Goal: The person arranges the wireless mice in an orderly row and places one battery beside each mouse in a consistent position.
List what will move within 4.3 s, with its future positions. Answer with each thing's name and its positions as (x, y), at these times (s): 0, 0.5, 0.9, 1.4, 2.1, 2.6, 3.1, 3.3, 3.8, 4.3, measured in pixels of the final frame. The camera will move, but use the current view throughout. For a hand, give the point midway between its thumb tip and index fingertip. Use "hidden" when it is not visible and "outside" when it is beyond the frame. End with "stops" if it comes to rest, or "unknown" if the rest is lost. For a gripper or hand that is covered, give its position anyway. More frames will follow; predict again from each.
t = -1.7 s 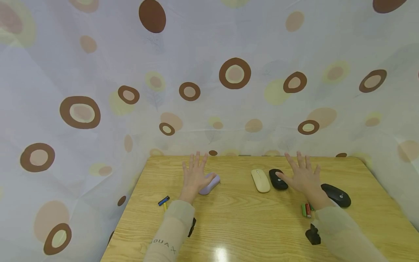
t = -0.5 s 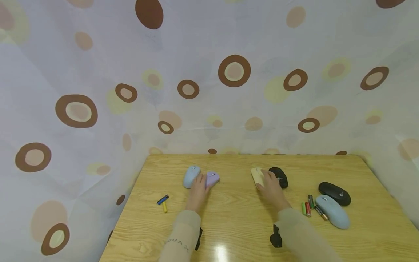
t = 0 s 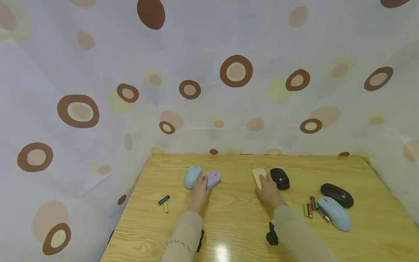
cream wireless mouse: (261, 179) (261, 178) (261, 178) (261, 179) (263, 178) (283, 193) (287, 203) (288, 205) stops
right hand: (261, 179) (262, 180) (262, 180) (262, 180) (266, 179) (283, 194) (287, 203) (288, 207) stops

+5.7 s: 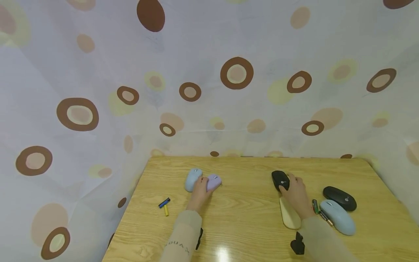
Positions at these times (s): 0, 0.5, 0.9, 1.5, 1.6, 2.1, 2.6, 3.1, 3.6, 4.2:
black mouse with white logo: (282, 181) (281, 180) (281, 181) (281, 180) (280, 180) (267, 180) (257, 192) (251, 204) stops
right hand: (285, 178) (279, 178) (280, 178) (280, 178) (279, 177) (267, 177) (256, 190) (251, 200) (249, 203) (248, 203)

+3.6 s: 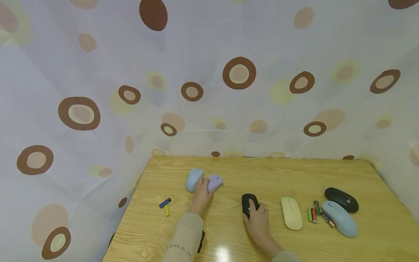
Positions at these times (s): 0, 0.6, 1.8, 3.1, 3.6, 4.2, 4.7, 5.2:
lavender wireless mouse: (213, 184) (213, 184) (199, 200) (199, 204) stops
left hand: (216, 183) (217, 184) (205, 199) (205, 203) stops
right hand: (250, 203) (250, 204) (249, 204) (250, 201) (295, 187) (334, 207) (338, 209) (338, 208)

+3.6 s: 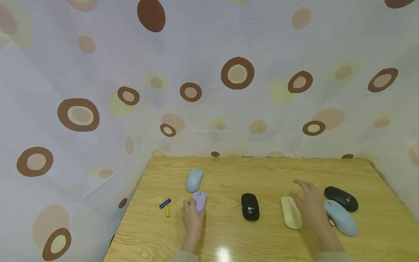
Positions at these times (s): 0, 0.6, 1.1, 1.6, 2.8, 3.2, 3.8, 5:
light blue wireless mouse: (341, 218) (338, 216) (338, 215) (338, 216) (329, 211) (322, 222) (304, 241) (299, 246)
right hand: (295, 186) (334, 206) (337, 207) (337, 207) (331, 205) (323, 215) (305, 232) (297, 239)

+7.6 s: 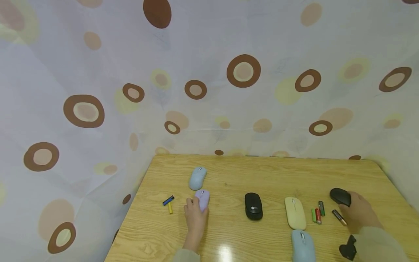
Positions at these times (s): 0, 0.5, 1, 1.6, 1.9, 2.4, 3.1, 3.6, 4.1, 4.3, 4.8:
flat black wireless mouse: (346, 200) (346, 200) (347, 197) (337, 189) (313, 196) (278, 213) (257, 237) stops
left hand: (209, 201) (209, 201) (209, 201) (208, 201) (209, 201) (209, 201) (209, 201) (209, 201) (208, 201) (208, 201) (206, 192)
right hand: (342, 195) (344, 196) (346, 194) (335, 189) (314, 193) (281, 206) (260, 226) (258, 228) stops

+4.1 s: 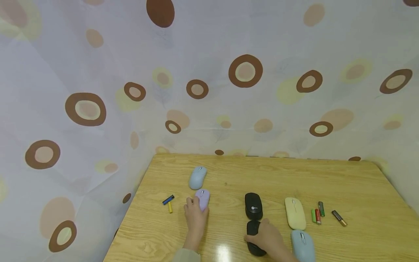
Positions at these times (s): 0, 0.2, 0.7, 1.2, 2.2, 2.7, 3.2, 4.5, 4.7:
light blue wireless mouse: (198, 178) (198, 178) (198, 178) (198, 178) (198, 177) (198, 177) (196, 176) (194, 218) (195, 222)
left hand: (209, 201) (209, 200) (206, 191) (203, 176) (205, 176) (205, 176) (202, 176) (201, 218) (201, 222)

